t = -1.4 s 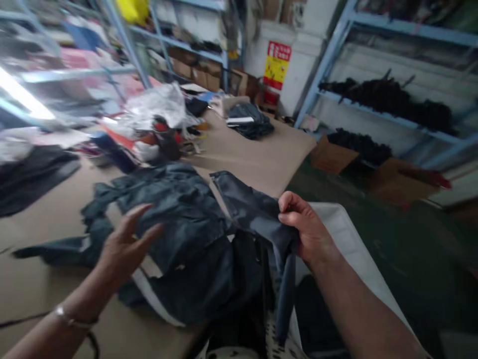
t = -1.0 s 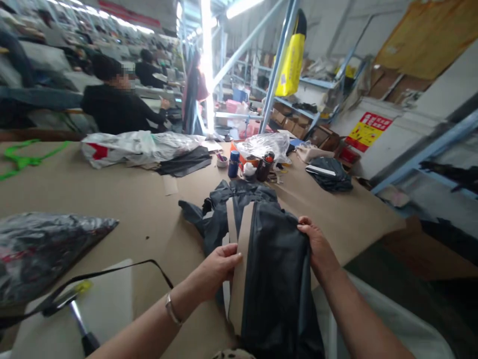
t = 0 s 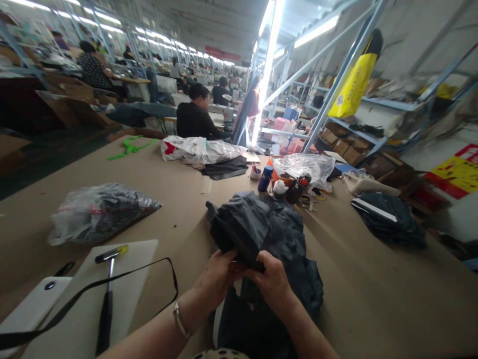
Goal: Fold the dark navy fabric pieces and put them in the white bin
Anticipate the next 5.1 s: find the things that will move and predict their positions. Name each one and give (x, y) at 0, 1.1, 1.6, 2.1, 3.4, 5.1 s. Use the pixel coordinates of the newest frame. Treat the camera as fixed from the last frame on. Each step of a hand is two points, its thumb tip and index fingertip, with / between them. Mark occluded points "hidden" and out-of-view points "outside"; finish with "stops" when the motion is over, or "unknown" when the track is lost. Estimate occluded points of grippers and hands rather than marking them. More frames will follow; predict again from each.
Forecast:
dark navy fabric piece with beige trim: (243, 244) (233, 317) (269, 272) (297, 276) (373, 298) (373, 298)
dark navy fabric piece with beige trim: hidden hidden hidden hidden (271, 251) (309, 313)
left hand: (242, 248)/(244, 247) (218, 252)/(228, 253) (236, 230)/(238, 239) (275, 230)/(273, 221) (255, 266)/(262, 253) (257, 271)/(264, 263)

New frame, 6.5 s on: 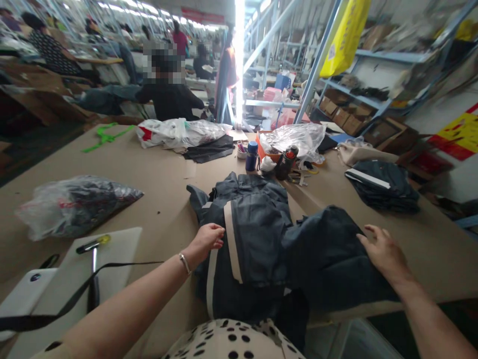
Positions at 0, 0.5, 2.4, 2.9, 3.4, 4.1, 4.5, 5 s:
dark navy fabric piece with beige trim: (336, 257) (355, 289) (355, 289) (355, 289) (355, 289) hidden hidden hidden
dark navy fabric piece with beige trim: (255, 239) (254, 244) (243, 275) (264, 253) (273, 250) (347, 268) stops
dark navy fabric piece with beige trim: hidden hidden hidden hidden hidden (267, 234) (259, 226) (262, 257)
left hand: (229, 228)/(226, 228) (232, 235)/(231, 234) (215, 223)/(219, 228) (233, 206)/(239, 212) (268, 212)/(269, 205) (256, 218)/(253, 222) (263, 226)/(259, 227) (225, 278)/(245, 263)
right hand: (355, 231)/(358, 227) (239, 254)/(237, 240) unknown

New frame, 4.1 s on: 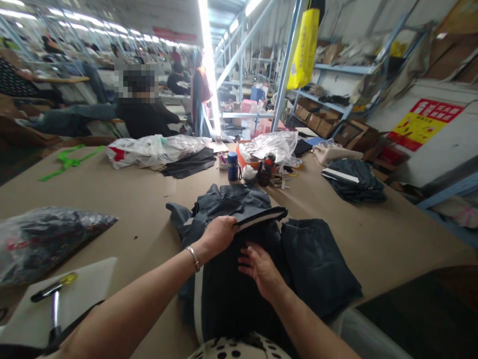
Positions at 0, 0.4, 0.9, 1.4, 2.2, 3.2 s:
dark navy fabric piece with beige trim: (246, 244) (235, 237) (239, 266) (215, 278) (273, 261) (288, 301)
left hand: (237, 228)/(236, 233) (240, 237)/(237, 239) (198, 298)/(217, 279) unknown
right hand: (249, 248)/(245, 243) (242, 225)/(233, 224) (257, 222)/(249, 224) (239, 275)/(246, 280) (288, 219)/(290, 217) (220, 207)/(226, 210)

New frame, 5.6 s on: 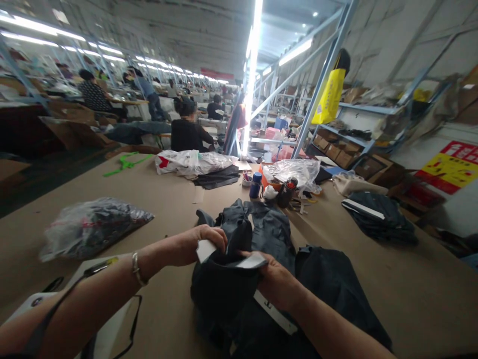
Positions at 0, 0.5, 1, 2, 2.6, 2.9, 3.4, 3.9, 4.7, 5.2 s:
dark navy fabric piece with beige trim: (228, 274) (242, 272) (247, 276) (269, 295) (342, 291) stops
dark navy fabric piece with beige trim: (261, 324) (261, 324) hidden hidden (256, 316) (271, 297) (261, 258) (254, 258) (257, 290) (269, 267)
left hand: (225, 256)/(228, 257) (209, 256)/(212, 264) (216, 245)/(219, 255) (256, 228)/(259, 223) (262, 296)/(266, 294) (260, 266)/(261, 270) (267, 269)/(268, 270) (261, 265)/(261, 260) (242, 246)/(246, 243) (235, 224)/(238, 229)
right hand: (261, 244)/(245, 247) (252, 259)/(253, 270) (277, 292)/(276, 297) (296, 242)/(292, 236) (279, 307)/(275, 309) (277, 306)/(273, 307) (261, 257)/(262, 237) (259, 255)/(254, 255) unknown

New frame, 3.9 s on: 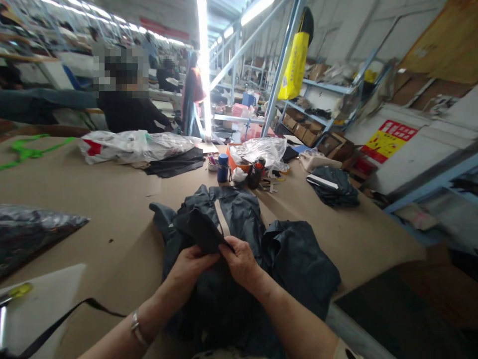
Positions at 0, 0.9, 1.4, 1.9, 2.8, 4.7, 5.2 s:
dark navy fabric piece with beige trim: (209, 254) (197, 304) (216, 268) (237, 279) (302, 262) stops
dark navy fabric piece with beige trim: hidden hidden hidden hidden (228, 249) (160, 319) (196, 294)
left hand: (222, 257)/(223, 251) (192, 245)/(196, 241) (184, 219)/(189, 224) (212, 219)/(217, 211) (199, 260)/(205, 253) (158, 252)/(164, 253) (185, 229)/(183, 234)

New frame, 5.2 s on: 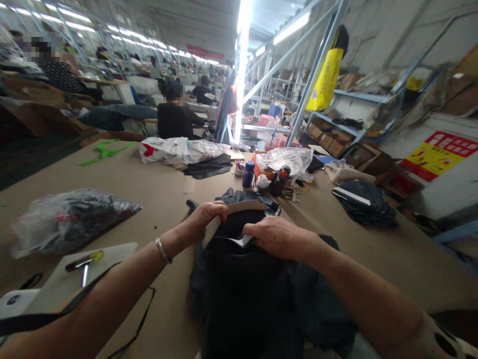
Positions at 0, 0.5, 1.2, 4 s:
dark navy fabric piece with beige trim: (243, 274) (275, 243) (325, 272) hidden
dark navy fabric piece with beige trim: hidden (245, 303) (259, 285) (261, 250)
left hand: (225, 222)/(223, 226) (244, 227)/(242, 225) (239, 261)/(239, 264) (227, 217)/(231, 208)
right hand: (258, 234)/(252, 235) (304, 218)/(309, 227) (245, 255)/(239, 252) (279, 218)/(279, 212)

